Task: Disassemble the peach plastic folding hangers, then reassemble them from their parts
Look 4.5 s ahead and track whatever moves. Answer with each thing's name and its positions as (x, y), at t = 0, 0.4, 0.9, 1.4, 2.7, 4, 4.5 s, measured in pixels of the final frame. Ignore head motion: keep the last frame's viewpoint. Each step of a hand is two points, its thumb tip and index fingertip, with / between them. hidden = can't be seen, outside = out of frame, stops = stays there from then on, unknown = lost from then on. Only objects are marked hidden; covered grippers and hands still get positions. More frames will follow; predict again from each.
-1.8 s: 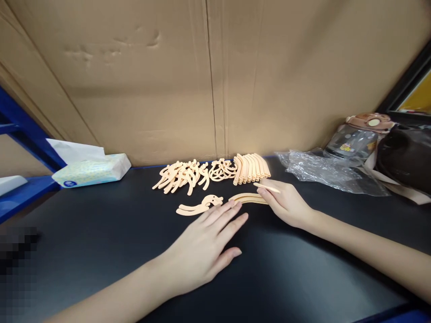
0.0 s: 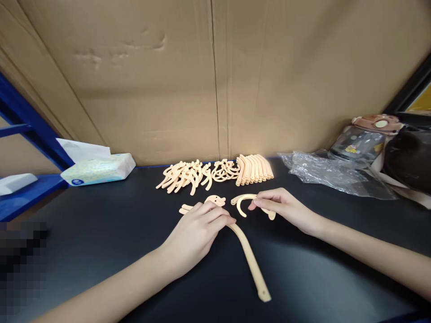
peach plastic hanger hook: (248, 196) (254, 190) stops
peach plastic hanger arm: (249, 254) (247, 263) (222, 244) (230, 230) (236, 230) stops
left hand: (221, 223)/(235, 225) (232, 236)/(242, 223) (234, 249)/(232, 245) (225, 235)/(241, 221) (231, 237)/(243, 225) stops
right hand: (253, 201)/(250, 211) (254, 195)/(249, 208) (254, 194)/(257, 203) (254, 198)/(247, 192) (254, 220)/(251, 218) (251, 215)/(248, 217) (250, 214)/(247, 217)

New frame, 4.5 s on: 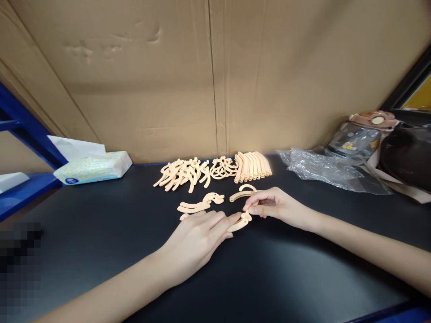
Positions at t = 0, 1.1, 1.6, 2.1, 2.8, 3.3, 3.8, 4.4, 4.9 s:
peach plastic hanger arm: (235, 227) (235, 225) (236, 223) (235, 220) (232, 222) (226, 214) (230, 217) (232, 220) (233, 221)
left hand: (231, 232)/(240, 218) (230, 229)/(241, 220) (227, 226)/(241, 218) (228, 227)/(239, 213) (229, 227)/(227, 229) (225, 220)/(217, 228) (227, 224)/(221, 233) (230, 226)/(227, 229) (229, 227)/(228, 229)
right hand: (249, 211)/(245, 214) (249, 212)/(246, 214) (247, 212)/(245, 216) (245, 207)/(244, 212) (245, 206)/(243, 209) (245, 214)/(243, 219) (248, 201)/(244, 204) (248, 204)/(243, 207) (248, 205)/(242, 209)

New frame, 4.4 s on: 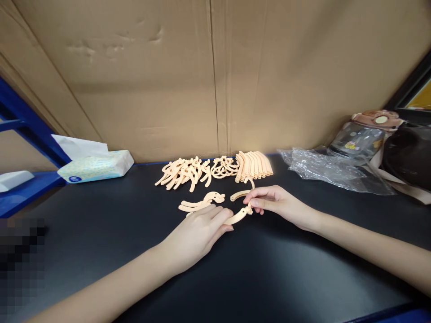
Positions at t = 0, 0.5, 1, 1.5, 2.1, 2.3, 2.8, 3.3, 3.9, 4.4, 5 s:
peach plastic hanger arm: (233, 219) (234, 220) (233, 218) (235, 218) (234, 217) (236, 220) (238, 227) (238, 225) (237, 225) (237, 224) (239, 228)
right hand: (249, 202)/(243, 206) (248, 204)/(243, 207) (247, 203)/(243, 207) (246, 202)/(244, 207) (247, 201)/(245, 207) (248, 202)/(247, 209) (252, 207)/(252, 215) (250, 206)/(249, 211) (251, 210)/(249, 214) (249, 208)/(250, 213) (251, 212)/(252, 218)

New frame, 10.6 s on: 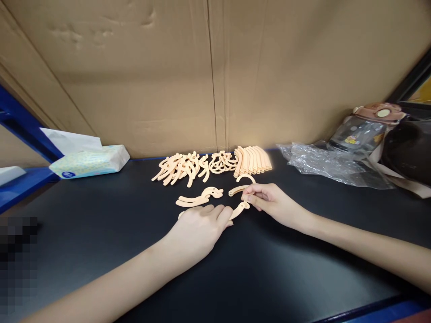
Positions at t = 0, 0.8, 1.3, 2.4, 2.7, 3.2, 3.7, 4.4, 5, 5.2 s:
peach plastic hanger hook: (253, 179) (246, 188) (226, 183) (219, 183) (224, 185) (227, 188) (227, 193) stops
peach plastic hanger arm: (235, 213) (210, 253) (200, 247) (194, 252) stops
peach plastic hanger arm: (240, 188) (240, 188) (251, 188) (245, 211) (243, 210) (241, 215) (241, 221) (242, 224) stops
left hand: (229, 218)/(221, 225) (247, 223)/(240, 232) (232, 207)/(226, 219) (227, 201)/(227, 219) (230, 204)/(236, 208) (230, 208)/(237, 214) (231, 213)/(232, 218) (232, 213)/(236, 217) stops
right hand: (242, 197)/(244, 205) (241, 217)/(231, 208) (254, 192)/(248, 187) (248, 217)/(240, 208) (248, 213)/(241, 205) (247, 215)/(240, 205) (247, 220)/(242, 212) (248, 229)/(240, 215) (249, 234)/(241, 219) (249, 234)/(243, 221)

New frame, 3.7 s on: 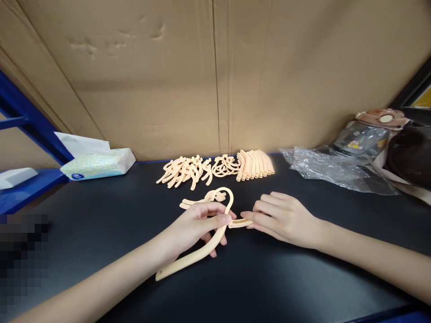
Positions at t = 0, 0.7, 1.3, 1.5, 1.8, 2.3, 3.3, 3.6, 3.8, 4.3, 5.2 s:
peach plastic hanger hook: (231, 196) (232, 192) (233, 193) (234, 194) (235, 195) (235, 196) (234, 202) (235, 203) (236, 204) (235, 205) (251, 198)
peach plastic hanger arm: (198, 255) (199, 254) (199, 254) (198, 254) (199, 254) (199, 255) (195, 260) (197, 258) (205, 254) (237, 240) (251, 225)
peach plastic hanger arm: (244, 223) (245, 226) (246, 229) (246, 230) (247, 230) (247, 228) (250, 221) (254, 208) (247, 201) (243, 204) (257, 193)
left hand: (235, 216)/(236, 221) (236, 216)/(240, 219) (235, 213)/(241, 220) (234, 213)/(240, 220) (235, 214)/(241, 221) (235, 216)/(241, 222) (241, 229)/(230, 242) (241, 227)/(231, 242) (239, 225)/(230, 244) (245, 244)/(229, 253) (228, 224)/(235, 221)
right hand: (250, 223)/(245, 215) (251, 232)/(244, 218) (252, 237)/(244, 222) (252, 237)/(246, 224) (252, 237)/(249, 225) (253, 235)/(247, 224) (252, 229)/(248, 217) (253, 229)/(245, 219) (252, 238)/(237, 220) (248, 249)/(243, 228) (268, 199)/(260, 195)

